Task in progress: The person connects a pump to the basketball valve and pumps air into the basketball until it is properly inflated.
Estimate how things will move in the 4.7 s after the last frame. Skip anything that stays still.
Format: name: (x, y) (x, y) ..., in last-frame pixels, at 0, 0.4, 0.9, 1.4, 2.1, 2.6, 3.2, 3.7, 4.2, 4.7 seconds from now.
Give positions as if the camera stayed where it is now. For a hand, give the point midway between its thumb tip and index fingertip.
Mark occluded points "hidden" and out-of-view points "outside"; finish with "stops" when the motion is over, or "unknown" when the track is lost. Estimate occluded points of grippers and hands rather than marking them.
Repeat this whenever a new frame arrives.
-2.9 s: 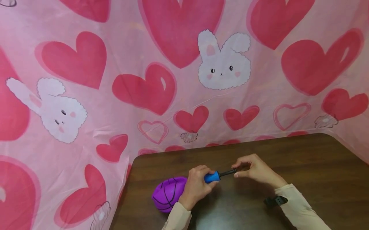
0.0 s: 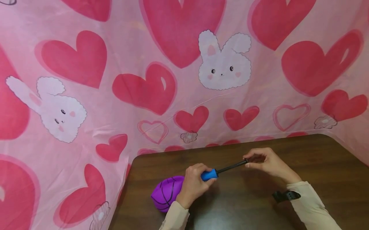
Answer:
right hand: (246, 164) (238, 169) (224, 176) (239, 170) (231, 174) (225, 177) (247, 166) (233, 175) (226, 178) (247, 169)

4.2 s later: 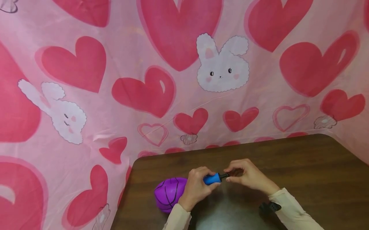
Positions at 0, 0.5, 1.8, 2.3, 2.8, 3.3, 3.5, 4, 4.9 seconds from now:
right hand: (226, 179) (246, 170) (231, 176) (248, 169) (226, 179) (227, 178) (235, 174) (247, 168) (225, 177)

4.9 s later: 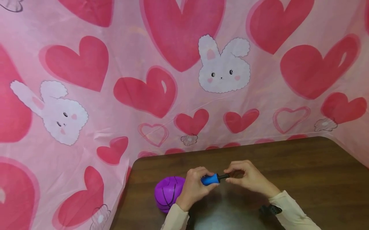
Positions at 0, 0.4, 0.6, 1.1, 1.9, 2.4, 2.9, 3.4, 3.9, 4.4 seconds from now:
right hand: (226, 178) (244, 169) (246, 169) (226, 178) (237, 172) (243, 169) (223, 180) (233, 175) (245, 169) (224, 180)

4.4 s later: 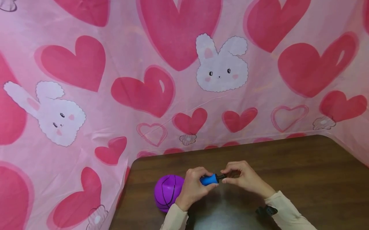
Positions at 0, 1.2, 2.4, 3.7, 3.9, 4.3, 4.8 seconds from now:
right hand: (222, 180) (240, 168) (240, 169) (224, 177) (231, 173) (243, 167) (224, 176)

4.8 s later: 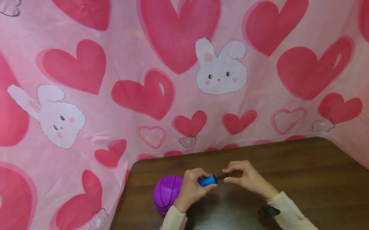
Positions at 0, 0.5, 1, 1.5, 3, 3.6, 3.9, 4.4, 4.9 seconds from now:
right hand: (224, 179) (221, 181) (242, 170) (230, 176) (236, 172) (219, 180) (221, 179) (240, 168) (240, 169)

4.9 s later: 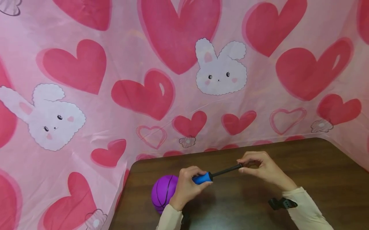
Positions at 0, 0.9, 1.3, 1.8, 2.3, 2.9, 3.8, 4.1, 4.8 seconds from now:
right hand: (239, 169) (218, 180) (222, 180) (240, 170) (236, 171) (218, 180) (236, 171) (242, 168) (219, 180)

